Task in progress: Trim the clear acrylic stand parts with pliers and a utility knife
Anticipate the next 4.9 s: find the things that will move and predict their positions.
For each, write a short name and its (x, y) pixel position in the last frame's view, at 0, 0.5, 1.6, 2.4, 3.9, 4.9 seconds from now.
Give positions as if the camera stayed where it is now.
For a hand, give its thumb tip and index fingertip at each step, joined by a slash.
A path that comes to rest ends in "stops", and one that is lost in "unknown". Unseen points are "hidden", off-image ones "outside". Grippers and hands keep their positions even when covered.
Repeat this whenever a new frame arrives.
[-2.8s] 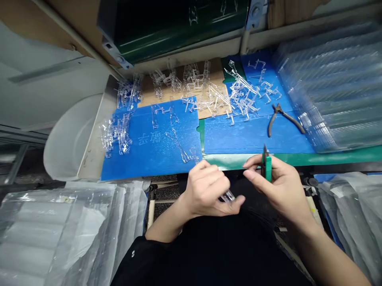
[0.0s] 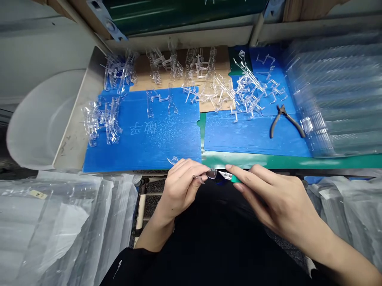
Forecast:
green utility knife: (233, 178) (233, 183) (228, 183) (223, 194) (250, 172) (138, 214)
clear acrylic stand part: (200, 172) (204, 177) (207, 189) (209, 191) (202, 174) (36, 232)
left hand: (204, 175)/(211, 174) (208, 180)/(214, 178) (205, 187)/(212, 198) (209, 192)/(215, 205) (200, 169)/(205, 164) outside
right hand: (239, 185)/(226, 168) (239, 189)/(226, 171) (238, 188)/(221, 171) (233, 201)/(215, 176) (230, 178)/(229, 178) (108, 239)/(122, 225)

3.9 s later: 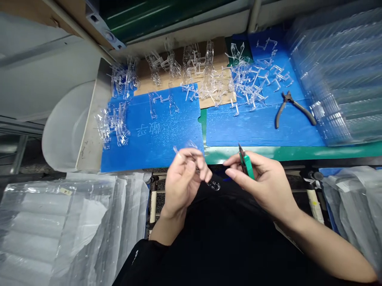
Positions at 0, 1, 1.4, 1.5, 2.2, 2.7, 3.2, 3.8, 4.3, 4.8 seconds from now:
green utility knife: (247, 164) (142, 207) (181, 173) (199, 160) (256, 122) stops
dark-handled cutting pliers: (291, 106) (291, 106) (291, 106) (291, 106) (291, 106) (293, 105) (225, 162) (219, 159) (220, 158) (218, 151)
clear acrylic stand part: (200, 168) outside (28, 206) hidden hidden hidden hidden hidden hidden hidden
clear acrylic stand part: hidden hidden hidden hidden hidden (211, 17) (186, 124) (191, 134) (196, 135) (197, 135)
clear acrylic stand part: hidden hidden hidden hidden hidden (219, 59) (228, 110) (230, 122) (234, 126) (230, 115)
clear zigzag plastic sprue: hidden hidden hidden hidden hidden hidden (208, 119) (213, 131) (217, 133) (217, 126)
left hand: (194, 162)/(200, 158) outside outside unknown
right hand: (225, 170)/(224, 170) (118, 228)/(130, 217) (158, 184)/(169, 179) (181, 165)/(187, 163) (271, 115)/(279, 103) (295, 115)/(305, 106) (220, 168)/(219, 168) (211, 164)/(209, 164) (211, 163)/(213, 167) (211, 154)/(215, 158)

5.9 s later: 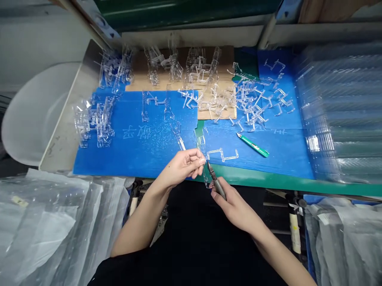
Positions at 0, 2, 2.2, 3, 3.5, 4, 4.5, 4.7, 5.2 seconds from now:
green utility knife: (253, 145) hidden hidden (251, 147) (240, 185) (231, 196) (229, 197) (232, 186) (244, 201)
dark-handled cutting pliers: (215, 181) hidden hidden (291, 133) stops
clear acrylic stand part: (204, 157) hidden hidden (163, 165) (197, 193) (204, 203) (203, 204) (207, 211) (208, 214)

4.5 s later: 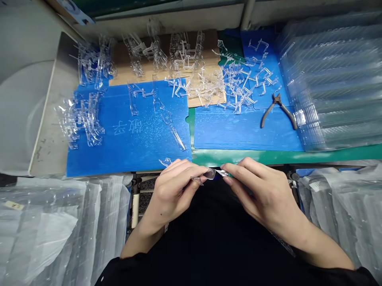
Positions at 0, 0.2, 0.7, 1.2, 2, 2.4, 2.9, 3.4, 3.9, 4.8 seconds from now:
green utility knife: (226, 173) (228, 164) (243, 175) (229, 171) (221, 191) (222, 190) (228, 180) (247, 175) (246, 165) (236, 166)
clear acrylic stand part: (200, 174) (204, 180) (205, 182) (203, 188) (204, 190) (205, 188) (206, 194) (211, 198) (166, 164) (195, 168)
left hand: (202, 179)/(212, 176) (205, 183)/(213, 180) (208, 185)/(215, 185) (193, 186)/(200, 192) (192, 187)/(200, 191) (194, 186)/(201, 190) (196, 187)/(201, 195) (202, 194)/(207, 201) (143, 156)/(157, 160) (201, 172)/(208, 173)
right hand: (228, 177)/(222, 169) (229, 169)/(223, 164) (224, 179)/(221, 172) (230, 182)/(219, 169) (225, 201)/(210, 187) (225, 200)/(211, 185) (227, 189)/(217, 179) (216, 184)/(222, 195) (215, 175)/(220, 166) (222, 173)/(218, 159)

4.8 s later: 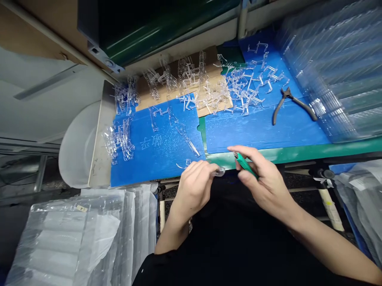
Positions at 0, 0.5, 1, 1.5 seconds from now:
green utility knife: (244, 164) (233, 181) (237, 179) (253, 173)
clear acrylic stand part: (208, 170) (206, 175) (209, 175) (218, 184)
left hand: (214, 173)/(220, 173) (213, 180)/(213, 181) (216, 179)/(213, 179) (219, 188)/(225, 192)
right hand: (231, 171)/(227, 159) (236, 186)/(232, 179) (239, 184)/(237, 180) (227, 180)/(228, 176)

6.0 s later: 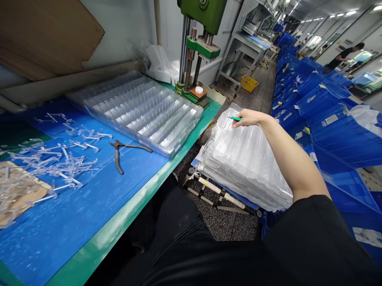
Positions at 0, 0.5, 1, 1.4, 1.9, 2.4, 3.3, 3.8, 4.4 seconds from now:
green utility knife: (236, 119) (215, 139) (182, 169) (140, 208) (137, 217) outside outside outside outside

